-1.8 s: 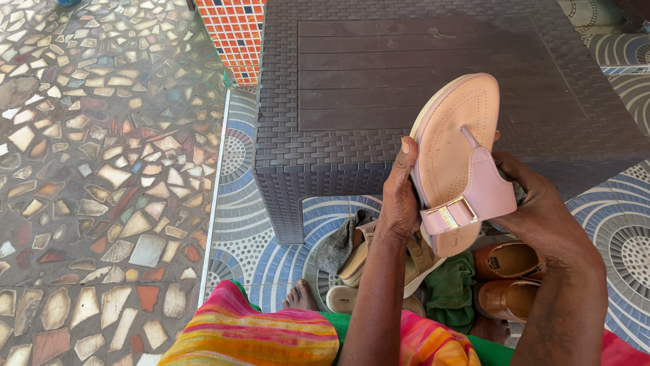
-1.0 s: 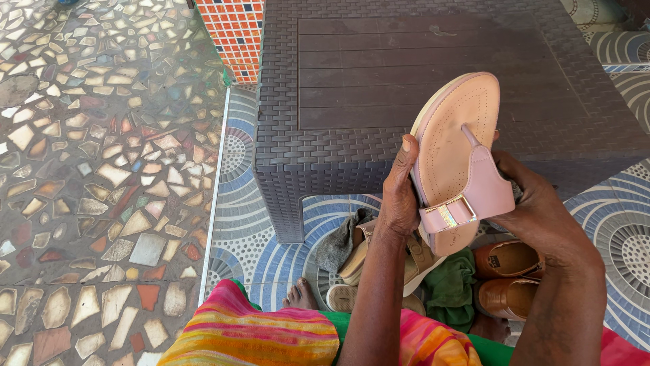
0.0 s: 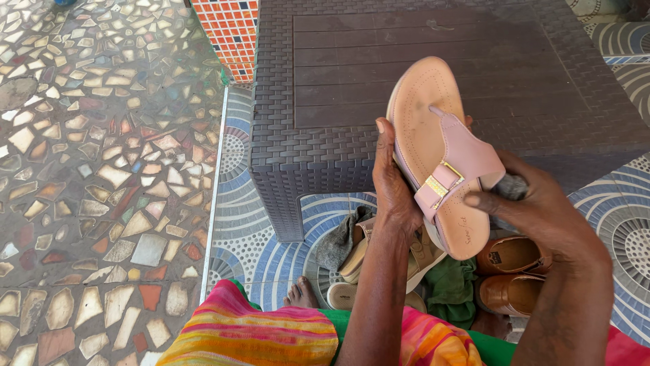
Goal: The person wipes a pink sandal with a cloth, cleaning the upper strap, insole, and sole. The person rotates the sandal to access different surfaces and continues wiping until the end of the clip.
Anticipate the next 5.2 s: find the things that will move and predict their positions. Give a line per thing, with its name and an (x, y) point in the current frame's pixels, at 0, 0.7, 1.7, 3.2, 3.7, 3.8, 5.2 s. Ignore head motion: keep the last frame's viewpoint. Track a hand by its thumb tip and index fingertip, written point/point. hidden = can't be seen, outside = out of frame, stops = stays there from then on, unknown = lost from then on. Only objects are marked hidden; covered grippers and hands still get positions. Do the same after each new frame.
pink sandal: (442, 158) (393, 139) (389, 131) (451, 130) (410, 118) (400, 115) (448, 156)
grey cloth: (510, 190) (453, 186) (452, 205) (505, 162) (445, 162) (433, 170) (502, 136)
left hand: (375, 124)/(429, 107) (337, 139)/(360, 118) (339, 141)/(364, 126) (438, 136)/(427, 117) (393, 141)/(406, 139) (385, 136)/(402, 131) (429, 162)/(451, 165)
right hand: (472, 195)/(484, 159) (440, 190)/(435, 170) (475, 220)/(444, 195) (515, 147)/(518, 125) (434, 182)/(443, 144) (429, 189)/(437, 151) (489, 149)/(513, 120)

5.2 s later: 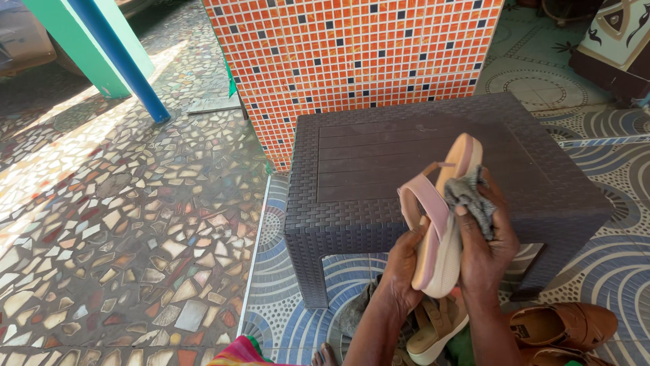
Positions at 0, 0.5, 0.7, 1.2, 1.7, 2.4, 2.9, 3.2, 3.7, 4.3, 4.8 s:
pink sandal: (439, 219) (435, 212) (456, 233) (473, 247) (458, 227) (365, 187) (376, 206) (363, 207) (353, 195) (377, 194) (374, 193)
grey cloth: (469, 200) (462, 210) (508, 205) (583, 206) (506, 205) (410, 217) (429, 215) (419, 214) (413, 229) (424, 236) (421, 237)
left hand: (422, 223)/(443, 226) (420, 226)/(440, 229) (439, 242)/(457, 245) (444, 250)/(454, 251) (437, 236)/(449, 239) (360, 201)/(360, 192) (338, 206)/(370, 191) (329, 206)/(357, 189) (340, 206)/(376, 190) (366, 209)/(392, 200) (350, 203)/(378, 198)
right hand: (461, 211)/(475, 188) (454, 219)/(458, 202) (503, 206)/(516, 193) (576, 206)/(585, 194) (502, 211)/(512, 198) (384, 242)/(409, 205) (428, 234)/(421, 210) (410, 229)/(413, 210) (408, 241)/(406, 228) (410, 243)/(409, 229) (404, 251)/(410, 234)

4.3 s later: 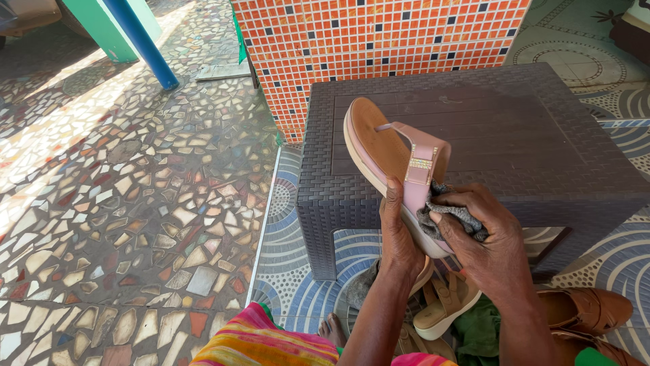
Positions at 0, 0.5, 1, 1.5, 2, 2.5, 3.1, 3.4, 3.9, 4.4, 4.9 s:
pink sandal: (398, 171) (395, 170) (412, 179) (421, 165) (480, 187) (478, 185) (529, 220) (498, 200) (485, 172) (498, 198) (472, 179)
grey cloth: (451, 217) (446, 218) (475, 230) (459, 228) (544, 192) (536, 189) (610, 182) (558, 175) (469, 202) (565, 178) (521, 180)
left hand: (387, 187)/(414, 177) (370, 180)/(398, 176) (395, 179)/(400, 172) (426, 188)/(390, 164) (482, 217)/(449, 173) (504, 237)/(443, 174) (513, 276)/(493, 186) (499, 248)/(465, 173) (461, 224)/(437, 163) (495, 252)/(465, 170) (482, 227)/(432, 161)
right hand: (434, 223)/(434, 209) (427, 231)/(434, 214) (461, 245)/(459, 223) (454, 243)/(454, 221) (527, 190)/(542, 182) (525, 196)/(540, 182) (598, 191)/(608, 176) (535, 185)/(548, 175) (462, 219)/(472, 198) (550, 185)/(565, 176) (500, 191)/(518, 174)

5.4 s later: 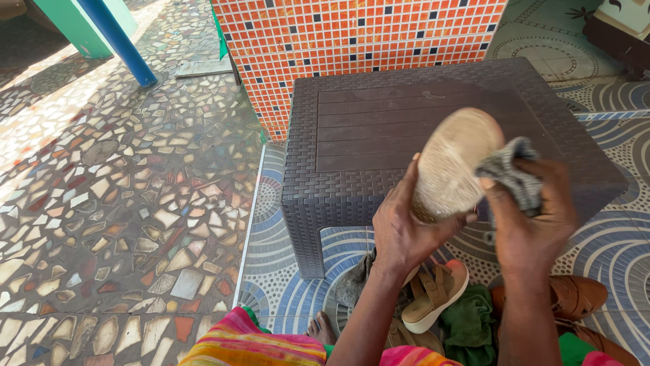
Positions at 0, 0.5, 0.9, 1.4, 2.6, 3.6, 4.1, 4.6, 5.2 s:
pink sandal: (455, 168) (433, 180) (369, 166) (365, 172) (407, 171) (358, 177) (357, 172) (387, 174) (392, 176)
grey cloth: (512, 175) (460, 182) (396, 209) (401, 213) (434, 208) (394, 221) (401, 229) (414, 205) (418, 202)
left hand: (473, 221)/(410, 157) (428, 189)/(412, 168) (355, 175)/(368, 171) (373, 175)/(361, 169) (383, 180)/(414, 175) (330, 178)/(373, 162) (328, 174)/(372, 157) (362, 176)/(398, 172) (371, 178)/(403, 178)
right hand: (485, 178)/(503, 170) (447, 199)/(457, 176) (390, 234)/(394, 208) (399, 230)/(398, 207) (440, 225)/(435, 166) (413, 246)/(387, 211) (423, 252)/(395, 220) (429, 225)/(410, 189) (429, 219)/(412, 186)

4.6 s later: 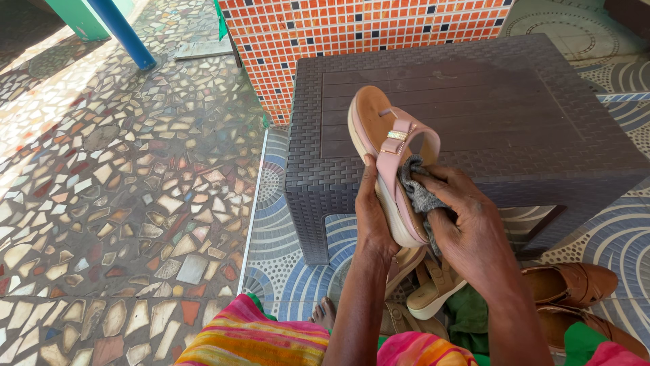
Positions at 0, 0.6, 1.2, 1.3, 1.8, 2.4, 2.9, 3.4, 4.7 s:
pink sandal: (391, 161) (397, 163) (395, 163) (399, 164) (346, 164) (380, 152) (380, 153) (402, 141) (396, 144)
grey cloth: (420, 193) (424, 190) (425, 187) (428, 187) (393, 203) (430, 183) (429, 184) (450, 176) (471, 165)
left hand: (365, 163)/(403, 158) (375, 165)/(408, 165) (390, 169)/(405, 168) (391, 171)/(407, 170) (327, 165)/(364, 150) (367, 162)/(393, 154) (361, 168)/(387, 157) (411, 163)/(390, 147) (406, 168)/(405, 156)
right hand: (435, 213)/(416, 177) (436, 207)/(418, 173) (437, 205)/(420, 171) (439, 203)/(422, 171) (407, 226)/(392, 195) (423, 192)/(427, 157) (409, 200)/(424, 156) (427, 188)/(447, 152) (469, 175)/(468, 162)

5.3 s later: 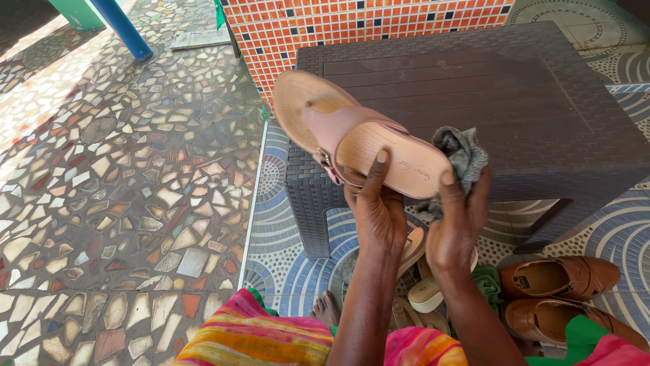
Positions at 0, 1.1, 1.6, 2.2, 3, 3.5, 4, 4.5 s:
pink sandal: (361, 137) (389, 126) (389, 126) (416, 109) (462, 111) (411, 167) (431, 177) (428, 182)
grey cloth: (460, 158) (454, 175) (449, 179) (467, 176) (489, 186) (463, 185) stops
left hand: (384, 160)/(366, 146) (405, 157)/(387, 140) (405, 157)/(374, 132) (425, 163)/(401, 128) (395, 166)/(413, 136) (400, 175)/(393, 164) (438, 187)/(430, 152) (442, 194)/(427, 132)
right hand: (451, 175)/(459, 151) (417, 194)/(435, 157) (422, 206)/(440, 156) (439, 181)/(451, 153) (458, 181)/(476, 143) (431, 207)/(440, 165) (428, 198)/(435, 162) (447, 206)/(453, 170)

